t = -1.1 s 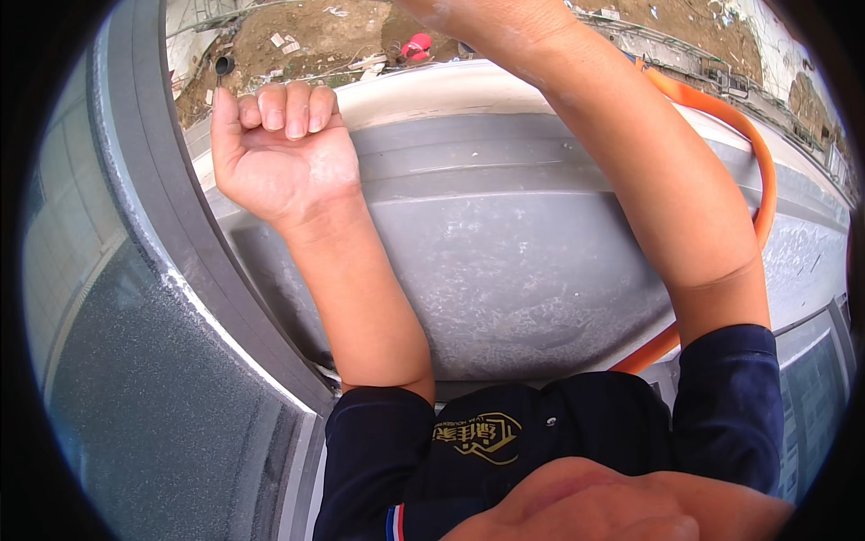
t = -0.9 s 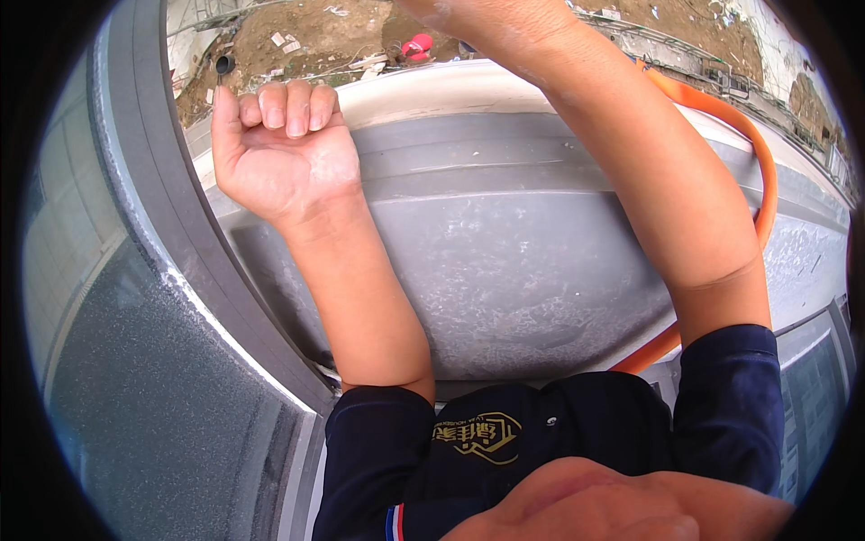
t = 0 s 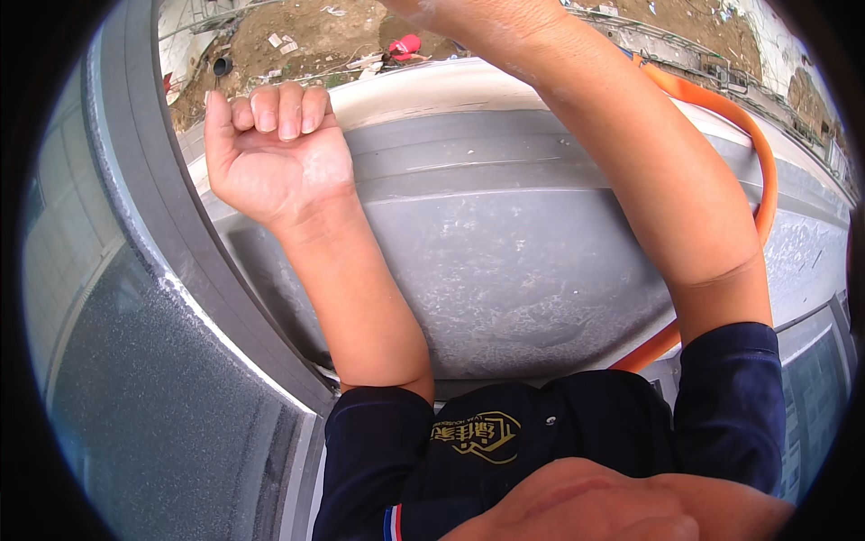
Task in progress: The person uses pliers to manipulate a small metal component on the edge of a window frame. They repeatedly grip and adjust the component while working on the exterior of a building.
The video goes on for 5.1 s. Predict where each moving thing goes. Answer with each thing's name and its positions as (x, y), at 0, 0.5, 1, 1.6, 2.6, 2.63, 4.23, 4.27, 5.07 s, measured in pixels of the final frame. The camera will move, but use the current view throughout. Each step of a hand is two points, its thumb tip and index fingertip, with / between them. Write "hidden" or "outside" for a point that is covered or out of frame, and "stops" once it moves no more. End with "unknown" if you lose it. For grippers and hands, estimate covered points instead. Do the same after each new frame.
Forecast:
blue-handled pliers: hidden hidden hidden outside hidden hidden outside outside (325, 10)
left hand: (208, 101)/(238, 131) (209, 111)/(239, 138) (207, 105)/(240, 132) (335, 200)/(303, 175) (349, 263)/(314, 232) (349, 263)/(314, 232) (345, 257)/(311, 230) (345, 256)/(310, 228) (334, 257)/(301, 227)
right hand: outside outside outside outside outside outside outside outside (332, 18)/outside

